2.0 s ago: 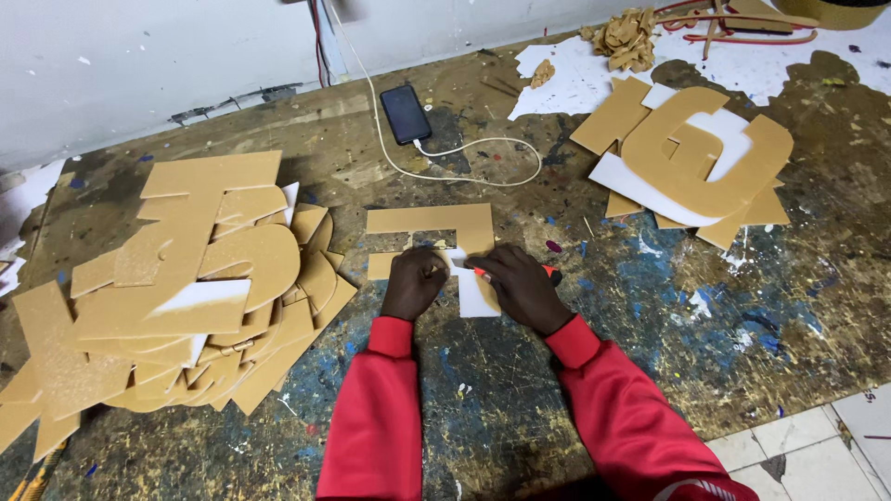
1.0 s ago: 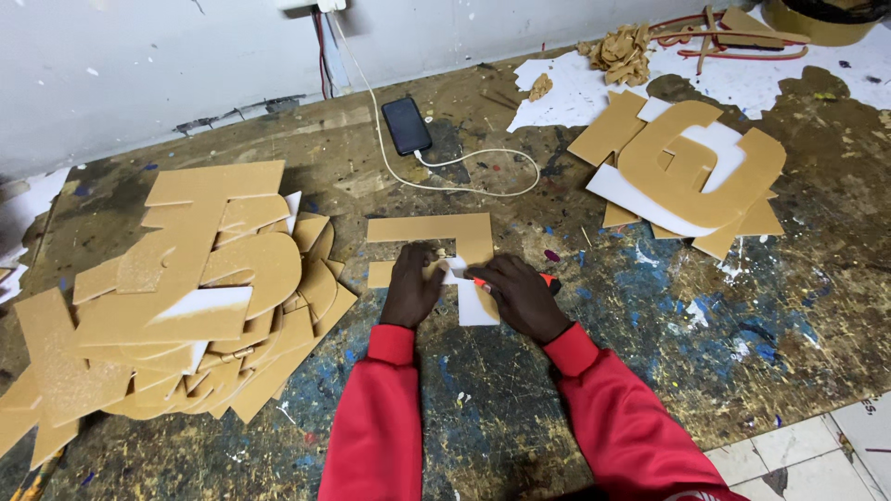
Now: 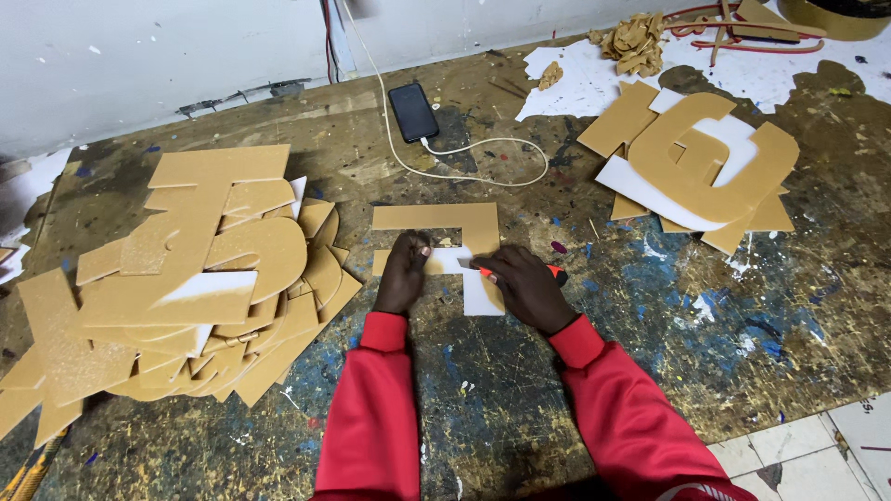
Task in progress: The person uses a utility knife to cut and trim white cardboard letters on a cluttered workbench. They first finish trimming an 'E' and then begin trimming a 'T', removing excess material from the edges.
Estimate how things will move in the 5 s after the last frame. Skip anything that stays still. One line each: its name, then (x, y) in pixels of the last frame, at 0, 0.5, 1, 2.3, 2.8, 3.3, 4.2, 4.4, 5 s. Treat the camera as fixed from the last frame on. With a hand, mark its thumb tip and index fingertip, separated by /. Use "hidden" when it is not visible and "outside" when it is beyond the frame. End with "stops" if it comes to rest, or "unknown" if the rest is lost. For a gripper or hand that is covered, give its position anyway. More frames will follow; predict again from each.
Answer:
crumpled tan backing paper strip: (423, 252) (403, 239) (404, 259) (417, 269) stops
left hand: (425, 247)/(425, 249) (389, 236)/(388, 236) (391, 247)/(407, 249) (432, 277)/(435, 265) (433, 278)/(438, 274) (435, 278)/(440, 275) (440, 272)/(439, 268) stops
right hand: (488, 275)/(474, 261) (486, 278)/(473, 270) (492, 280)/(468, 280) stops

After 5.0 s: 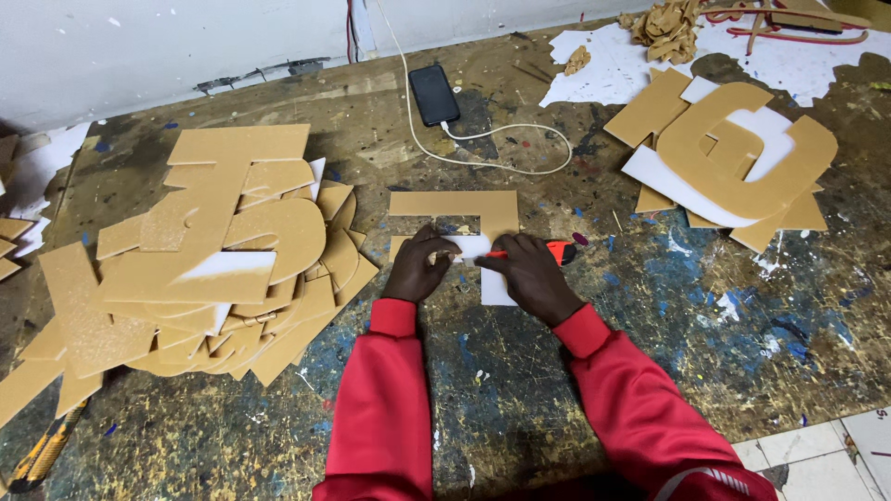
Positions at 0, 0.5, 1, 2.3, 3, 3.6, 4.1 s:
crumpled tan backing paper strip: (437, 256) (437, 257) (445, 254) (444, 250) (436, 244) (414, 243) (392, 235)
left hand: (452, 258)/(459, 254) (455, 260)/(461, 256) (461, 257)/(464, 255) (466, 256)/(458, 252) (449, 243)/(443, 244) (415, 226)/(417, 228) (377, 233)/(385, 229)
right hand: (506, 269)/(484, 266) (502, 270)/(483, 266) (504, 263)/(487, 251) (501, 262)/(491, 254) (502, 260)/(490, 251) (507, 260)/(494, 250) (508, 256)/(495, 245)

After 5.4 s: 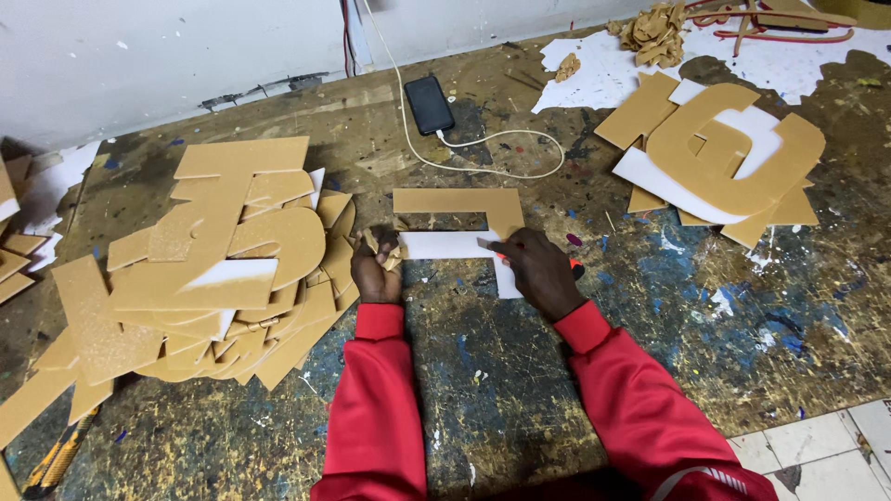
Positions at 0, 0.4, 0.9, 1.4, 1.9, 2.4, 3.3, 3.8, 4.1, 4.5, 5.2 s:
orange utility knife: (540, 260) (545, 256) (551, 257) (550, 259) (555, 243) (575, 223) (593, 289) (603, 294) stops
left hand: (369, 236)/(365, 228) (376, 223)/(384, 232) (404, 230)/(394, 214) (394, 223)/(394, 222) (344, 223)/(357, 224) (386, 230)/(369, 203) (529, 276)/(532, 267) (521, 271)/(531, 266) stops
right hand: (504, 259)/(496, 250) (512, 256)/(499, 245) (515, 257)/(505, 247) (516, 258)/(505, 245) (536, 237)/(526, 217) (563, 223)/(561, 203) (558, 285)/(545, 275) (563, 292)/(550, 283) (565, 296)/(549, 280) (565, 300)/(547, 279) (569, 300)/(555, 286)

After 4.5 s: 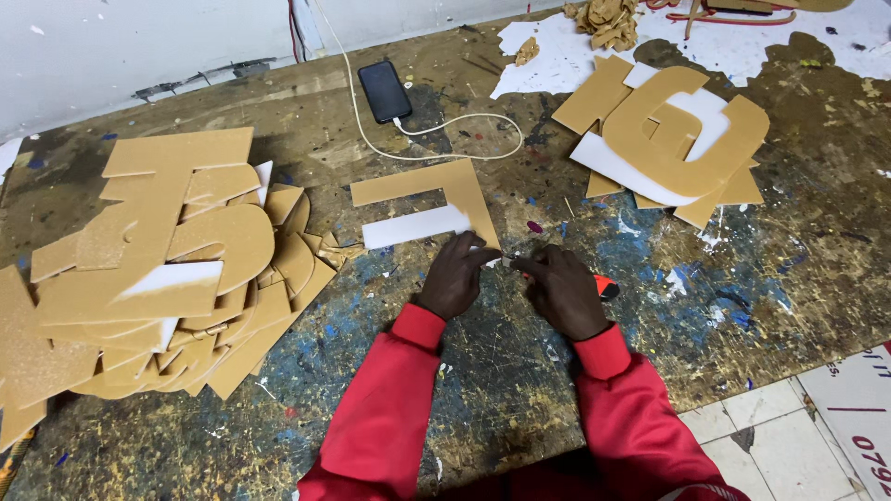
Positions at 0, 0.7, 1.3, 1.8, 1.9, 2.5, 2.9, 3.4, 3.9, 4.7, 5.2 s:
orange utility knife: (568, 278) (570, 280) (566, 278) (567, 278) (568, 279) (568, 277) (568, 276) (567, 270) (566, 260) stops

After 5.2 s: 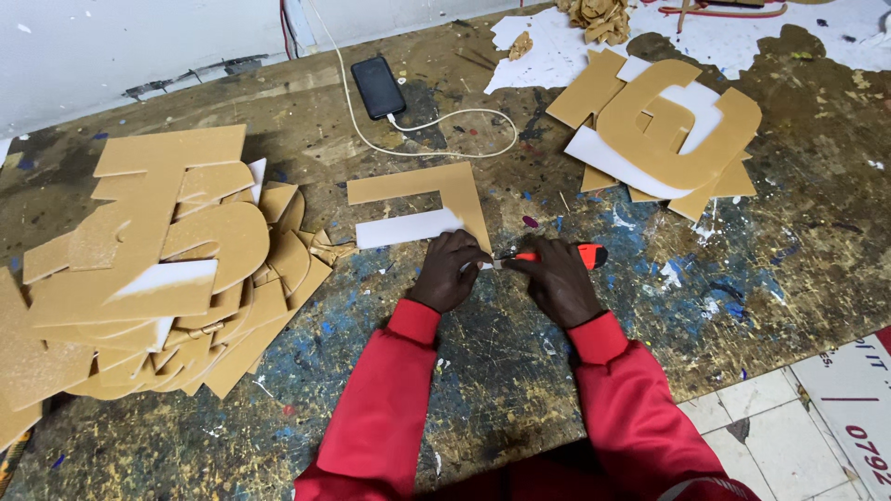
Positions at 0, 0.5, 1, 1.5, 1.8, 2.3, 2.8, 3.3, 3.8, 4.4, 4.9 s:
white letter F with tan backing: (433, 223) (436, 225) (436, 225) (437, 225) (440, 228) stops
orange utility knife: (558, 256) (557, 258) (575, 260) stops
wider tan backing paper scrap: hidden hidden hidden (479, 247) (478, 242) (478, 238) (478, 238) (473, 231) (472, 231) (467, 221) (478, 200)
left hand: (480, 261)/(490, 262) (486, 263)/(491, 257) (489, 261)/(484, 259) (482, 248)/(481, 252) (469, 237)/(470, 240) (463, 236)/(467, 237) (461, 236)/(463, 236) (456, 231)/(458, 233) (444, 224)/(446, 225) (435, 222)/(438, 224) (443, 224)/(445, 223)
right hand: (533, 282)/(510, 267) (535, 275)/(509, 263) (531, 266)/(521, 252) (494, 263)/(494, 258) (497, 260)/(499, 257) (492, 241)/(493, 238) (499, 234)/(497, 234) (488, 239)/(486, 220) (488, 249)/(478, 236) (484, 223)/(475, 212) (492, 201)/(484, 192)

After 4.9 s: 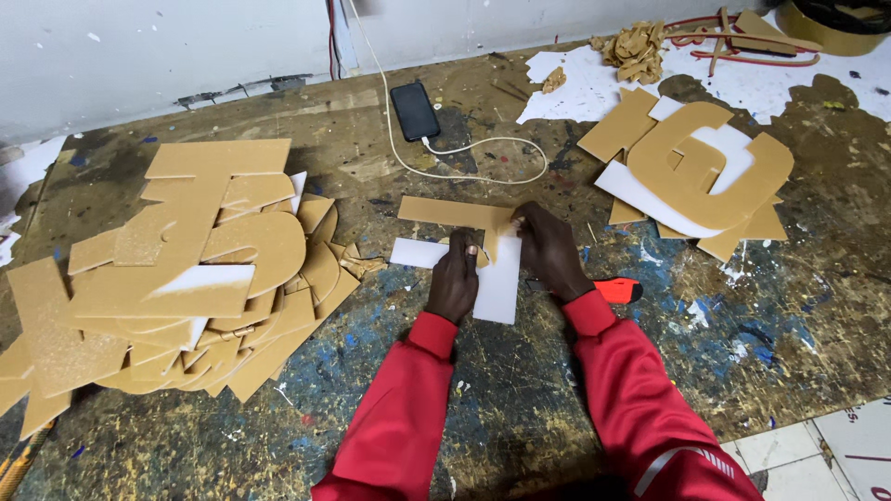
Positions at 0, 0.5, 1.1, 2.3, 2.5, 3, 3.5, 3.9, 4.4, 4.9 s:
orange utility knife: (606, 291) (606, 291) (606, 291) (579, 285) (577, 271) (569, 287) (566, 285) (564, 285) (568, 280) (578, 276)
wider tan backing paper scrap: (507, 224) (524, 211) (484, 240) (385, 242) (368, 242) stops
left hand: (470, 245)/(472, 244) (474, 247)/(475, 249) (457, 234)/(460, 232) (409, 236)/(424, 217) (482, 260)/(489, 253) (491, 273)/(496, 263) (490, 275)/(497, 267) (489, 273)/(496, 267) (496, 261)/(495, 258) (486, 244)/(487, 246)
right hand: (520, 226)/(514, 217) (550, 218)/(540, 211) (507, 243)/(498, 238) (548, 293)/(552, 274) (546, 272)/(540, 248) (529, 294)/(512, 279) (525, 293)/(509, 278) (528, 292)/(510, 273) (535, 277)/(518, 262) (548, 263)/(535, 246)

